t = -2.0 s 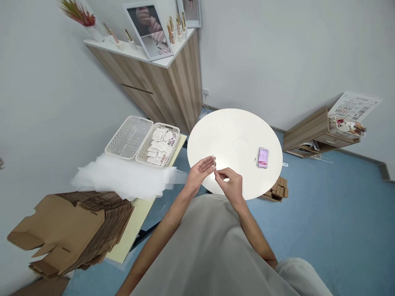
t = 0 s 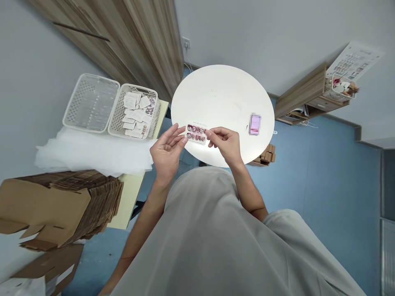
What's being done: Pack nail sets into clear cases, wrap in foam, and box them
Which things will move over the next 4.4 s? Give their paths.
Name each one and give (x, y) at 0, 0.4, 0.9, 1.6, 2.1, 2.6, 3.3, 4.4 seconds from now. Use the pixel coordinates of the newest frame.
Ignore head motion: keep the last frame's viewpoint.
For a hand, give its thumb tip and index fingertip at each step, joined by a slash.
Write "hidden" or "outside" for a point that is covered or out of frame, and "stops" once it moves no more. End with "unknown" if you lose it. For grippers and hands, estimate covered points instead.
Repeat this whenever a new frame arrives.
white card of pink press-on nails: (196, 133) (196, 133) (197, 144) (205, 135) (203, 139) (196, 134) hidden hidden
left hand: (190, 138)/(179, 123) (190, 137)/(184, 127) (193, 136)/(191, 136) (206, 137)/(202, 131) (203, 123)/(200, 131) (187, 125)/(186, 125) (104, 117)/(104, 111) (100, 82)/(99, 90)
right hand: (205, 129)/(206, 135) (204, 128)/(206, 134) (206, 140)/(206, 140) (215, 132)/(213, 132) (211, 125)/(214, 135) (197, 129)/(202, 130) (132, 110)/(145, 108) (108, 118)/(122, 117)

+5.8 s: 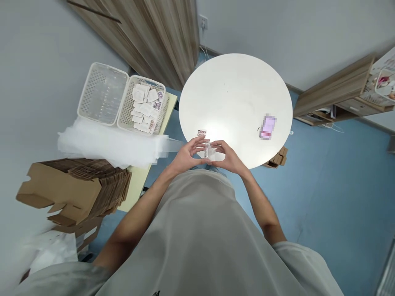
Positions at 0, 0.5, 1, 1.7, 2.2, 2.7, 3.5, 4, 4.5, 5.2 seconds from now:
white card of pink press-on nails: (202, 133) (202, 133) (202, 133) (202, 133) (201, 131) (201, 132) (165, 126) (168, 138) (172, 143) (171, 146)
clear hinged plastic case: (210, 150) (213, 159) (205, 149) (186, 134) (162, 131) (156, 128) (167, 125) (168, 129) (175, 134) (171, 146)
left hand: (211, 161)/(208, 136) (217, 169)/(217, 148) (204, 159)/(207, 138) (176, 142)/(175, 124) (160, 136)/(163, 127) (150, 126)/(156, 124) (156, 124)/(166, 120) (157, 127)/(168, 123) (162, 134)/(172, 128) (162, 135)/(174, 134)
right hand: (207, 162)/(209, 143) (210, 170)/(210, 151) (204, 162)/(207, 139) (191, 128)/(197, 134) (199, 132)/(203, 126) (201, 135)/(203, 131) (165, 123)/(173, 125) (170, 133)/(171, 132) (181, 116)/(187, 119) (171, 154)/(175, 151)

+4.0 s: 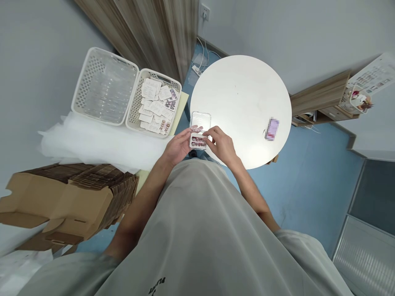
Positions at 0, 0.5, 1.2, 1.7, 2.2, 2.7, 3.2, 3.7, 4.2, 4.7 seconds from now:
white card of pink press-on nails: (198, 141) (202, 147) (205, 150) (207, 148) (210, 140) (206, 130) stops
clear hinged plastic case: (199, 132) (204, 138) (205, 150) (207, 148) (210, 140) (206, 130) stops
left hand: (193, 132)/(199, 126) (196, 138)/(202, 131) (197, 139)/(205, 137) (203, 141)/(207, 134) (205, 146)/(201, 137) (203, 134)/(199, 131) (200, 135)/(198, 133) (196, 137)/(196, 133) (195, 157)/(190, 155) (167, 167)/(165, 163)
right hand: (203, 138)/(201, 136) (215, 121)/(214, 123) (211, 159)/(210, 155) (213, 155)/(214, 158) (214, 147)/(215, 152) (209, 135)/(208, 141) (208, 136)/(206, 140) (215, 137)/(214, 140) (213, 149)/(212, 149) (184, 158)/(184, 157)

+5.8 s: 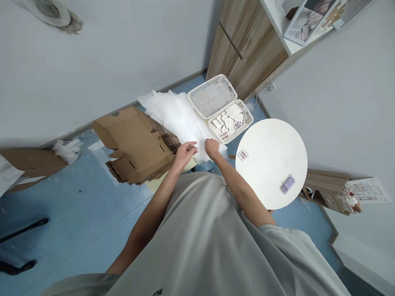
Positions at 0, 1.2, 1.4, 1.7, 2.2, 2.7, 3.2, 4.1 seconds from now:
white foam sheet: (188, 127) (184, 123) (184, 123) (186, 123) (201, 131) (284, 146) (308, 173) (280, 169)
left hand: (197, 147)/(197, 143) (191, 151)/(190, 151) (190, 153)/(189, 153) (193, 151)/(192, 151) (207, 143)/(203, 139) (267, 150)/(264, 153) (283, 167)/(283, 169) (257, 164)/(254, 160)
right hand: (209, 144)/(206, 145) (189, 138)/(190, 136) (192, 140)/(193, 139) (195, 142)/(193, 142) (218, 144)/(217, 144) (259, 161)/(257, 163) (291, 176)/(278, 171) (273, 171)/(267, 173)

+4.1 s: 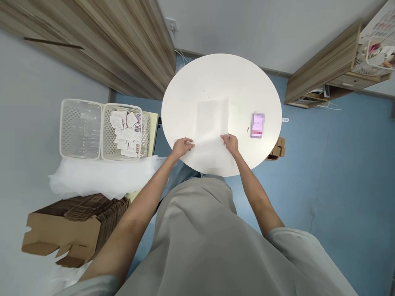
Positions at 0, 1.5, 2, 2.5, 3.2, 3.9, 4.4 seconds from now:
left hand: (196, 146)/(192, 142) (207, 156)/(213, 147) (208, 156)/(212, 145) (202, 150)/(206, 150) (202, 150)/(204, 152) (205, 151)/(209, 153) (209, 162)/(213, 150)
right hand: (221, 134)/(222, 139) (230, 152)/(229, 153) (214, 151)/(213, 151) (207, 154)/(206, 154) (216, 151)/(218, 151) stops

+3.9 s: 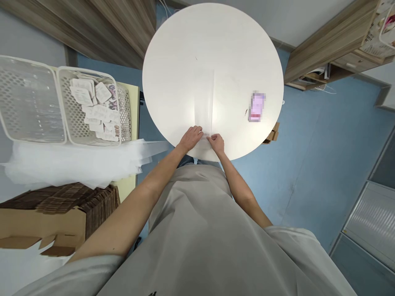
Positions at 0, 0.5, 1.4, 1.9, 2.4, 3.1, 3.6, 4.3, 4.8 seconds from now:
white foam sheet: (204, 113) (205, 113) (197, 114) (198, 113) (197, 114) (197, 118) (197, 117) (197, 130) (196, 124)
left hand: (198, 135)/(203, 137) (203, 147)/(207, 134) (200, 136)/(197, 137) (198, 132)/(194, 127) (200, 136)/(203, 127) (196, 135)/(194, 137) (198, 129)/(198, 119) (195, 149)/(198, 135) (194, 134)/(192, 135)
right hand: (208, 137)/(211, 137) (209, 134)/(211, 139) (206, 134)/(207, 134) (205, 131)/(207, 128) (204, 139)/(200, 128) (205, 134)/(205, 133) (205, 127)/(202, 120) (202, 147)/(201, 136) (204, 133)/(204, 133)

